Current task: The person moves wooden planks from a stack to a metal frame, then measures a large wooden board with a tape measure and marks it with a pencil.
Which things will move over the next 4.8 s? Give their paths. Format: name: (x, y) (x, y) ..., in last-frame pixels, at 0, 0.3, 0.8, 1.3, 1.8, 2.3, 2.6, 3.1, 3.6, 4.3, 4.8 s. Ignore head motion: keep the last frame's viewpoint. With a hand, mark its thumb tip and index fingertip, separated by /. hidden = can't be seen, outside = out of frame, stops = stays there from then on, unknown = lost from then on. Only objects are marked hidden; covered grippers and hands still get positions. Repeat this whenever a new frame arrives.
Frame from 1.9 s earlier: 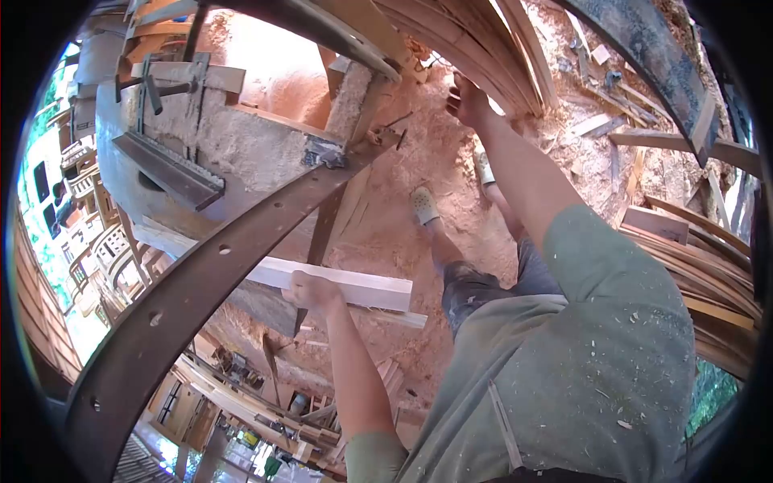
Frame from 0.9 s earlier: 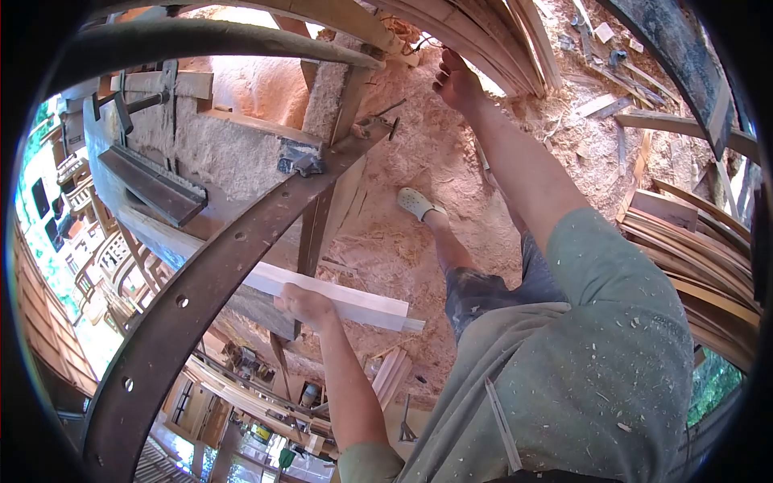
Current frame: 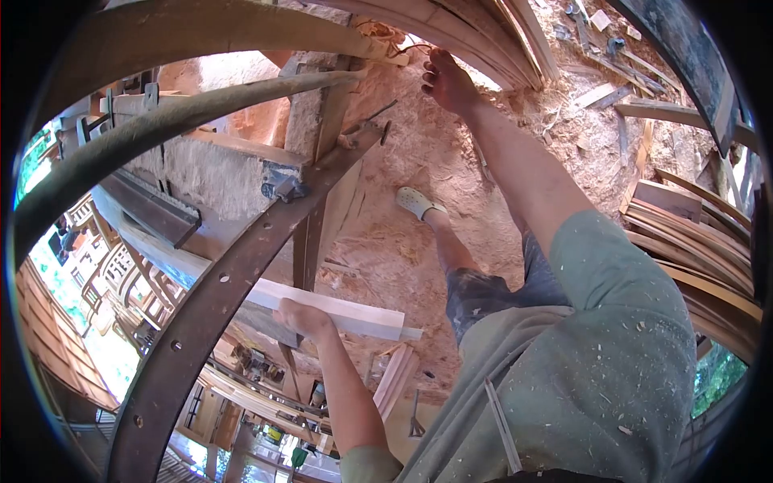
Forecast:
pale planed wooden plank: (266, 293) (266, 294) (268, 294) (270, 293) (246, 293) (238, 315) stops
thin flexible wood strip: (263, 316) (263, 316) (263, 316) (263, 316) (259, 332) (256, 346) (335, 423) (423, 481) (383, 478) outside (608, 446)
left hand: (292, 298)/(295, 297) (284, 301)/(293, 297) (290, 300)/(291, 298) (295, 297)/(298, 300) (283, 295)/(285, 298) (341, 337)/(354, 330) (402, 420)/(403, 416) (453, 461)/(455, 461) (436, 442)/(432, 437) (479, 453)/(482, 440) (530, 407)/(523, 401)
right hand: (434, 52)/(432, 54) (434, 51)/(430, 56) (431, 62)/(428, 65) (428, 71)/(432, 67) (519, 198)/(525, 197) (497, 277)/(496, 258) (401, 428)/(365, 432) outside outside outside (671, 463)/(672, 456)

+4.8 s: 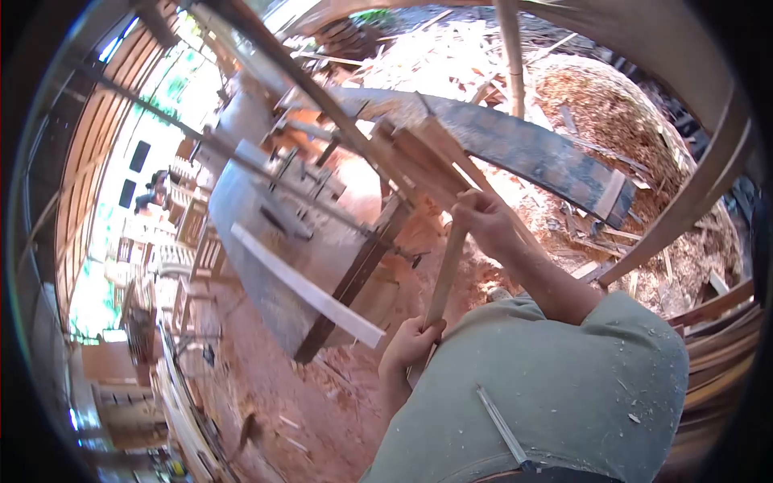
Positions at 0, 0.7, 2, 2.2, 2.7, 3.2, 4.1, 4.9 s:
pale planed wooden plank: (302, 287) (302, 287) (324, 301) (363, 367) (433, 431) outside outside outside
thin flexible wood strip: (454, 248) (544, 15) hidden hidden hidden hidden hidden hidden
left hand: (441, 325)/(440, 337) (457, 277)/(446, 273) (425, 347)/(408, 355) (473, 421)/(461, 424) outside outside outside outside
right hand: (459, 206)/(457, 205) outside (499, 290)/(496, 287) (461, 325)/(460, 322) (349, 372)/(357, 378) (292, 447)/(296, 448) outside outside

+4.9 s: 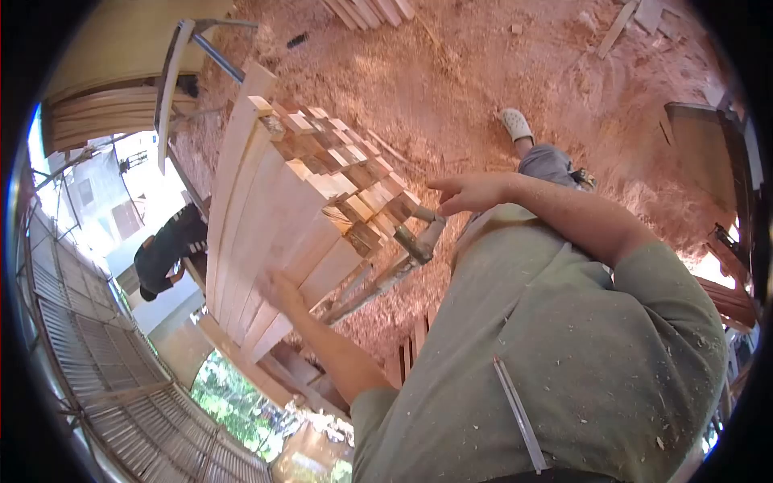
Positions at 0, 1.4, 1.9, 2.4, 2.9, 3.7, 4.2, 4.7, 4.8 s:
left hand: (269, 266)/(262, 271) (273, 221)/(258, 229) (273, 220)/(258, 227) (273, 219)/(258, 226) (272, 224)/(254, 230) (318, 143)/(306, 151) (504, 52)/(497, 47) (513, 37)/(495, 34) (517, 40)/(499, 40)
right hand: (442, 214)/(433, 186) (436, 245)/(384, 234) (423, 229)/(383, 202) (422, 212)/(395, 201) (448, 191)/(438, 190) (535, 87)/(537, 88) (424, 90)/(403, 85) (440, 217)/(415, 209) (448, 104)/(435, 102)

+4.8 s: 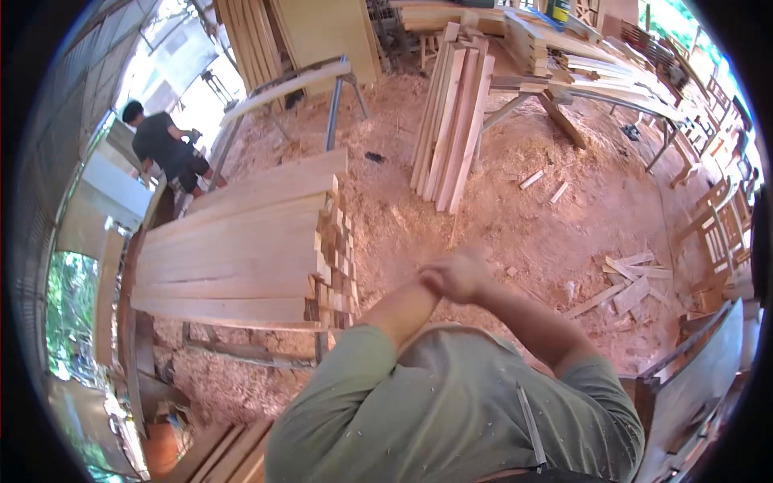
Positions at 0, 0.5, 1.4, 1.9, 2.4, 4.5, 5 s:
wide flat wooden board: (272, 181) (272, 181) (272, 181) (272, 181) (278, 186) (290, 136) (290, 136)
wooden plank with dark bark patch: (472, 136) (472, 136) (472, 136) (472, 136) (472, 136) (453, 126) (471, 134)
left hand: (494, 274)/(484, 268) (411, 336)/(413, 347) (401, 249)/(403, 262) (306, 184)/(307, 200) (291, 178)/(293, 190) (411, 153)/(415, 156) (436, 107)/(447, 112)
right hand: (428, 278)/(422, 274) (544, 388)/(541, 392) (544, 214)/(544, 219) (495, 100)/(500, 94) (464, 52)/(469, 47) (436, 72)/(439, 67) (478, 33)/(472, 40)

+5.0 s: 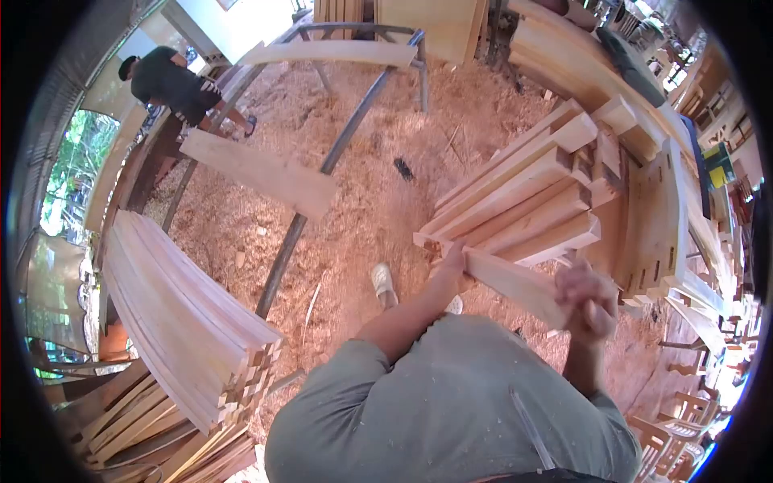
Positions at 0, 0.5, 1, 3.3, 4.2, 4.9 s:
wooden plank with dark bark patch: (498, 273) (497, 242) (430, 228) (214, 264) (210, 255) (210, 254)
left hand: (466, 239)/(480, 246) (511, 230)/(505, 230) (467, 232)/(465, 231) (284, 304)/(277, 309) (277, 290)/(276, 303) (277, 290)/(277, 298)
right hand: (592, 309)/(569, 299) (573, 389)/(595, 361) (558, 350)/(565, 330) (507, 311)/(510, 313) (590, 192)/(593, 195) (594, 196)/(630, 195)

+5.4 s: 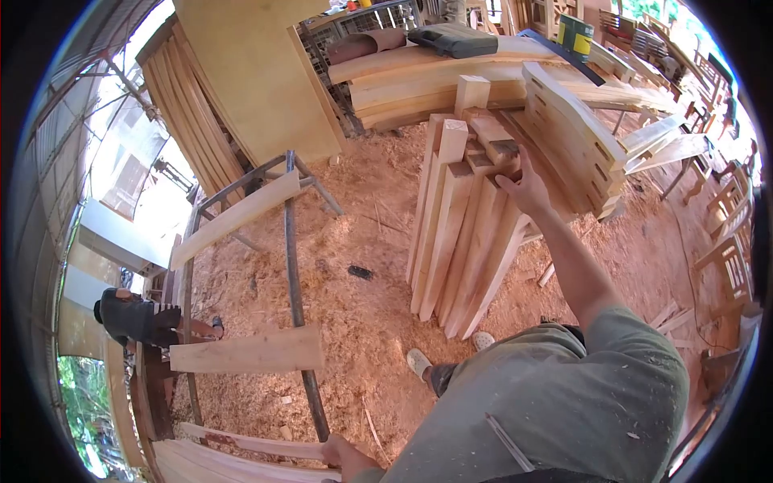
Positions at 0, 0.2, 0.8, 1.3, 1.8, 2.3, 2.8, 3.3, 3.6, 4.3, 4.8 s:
wooden plank with dark bark patch: (254, 444) (253, 443) (259, 443) (274, 447) (274, 447) (274, 447) (274, 447) (277, 449) (280, 450) (271, 443) (271, 443)
long pale wooden plank: (495, 260) (496, 261) (492, 291) (505, 315) (551, 287) (446, 363) (298, 411) (267, 431) (271, 436) (273, 430) (273, 430)
left hand: (330, 439)/(335, 446) (331, 439)/(337, 447) (331, 438)/(336, 447) (461, 333)/(477, 333) (433, 332)/(441, 328) (356, 391)/(366, 379) (395, 411)/(408, 411) (352, 450)/(350, 456) (353, 441)/(337, 448) (362, 408)/(348, 408) (436, 343)/(429, 351)
right hand: (502, 181)/(525, 149) (506, 176)/(524, 149) (517, 265)/(504, 242) (517, 327)/(494, 290) (712, 129)/(702, 109) (604, 290)/(582, 268) (416, 397)/(406, 385) (337, 434)/(331, 426) (334, 442)/(326, 432) (435, 325)/(435, 318) (496, 220)/(509, 205)

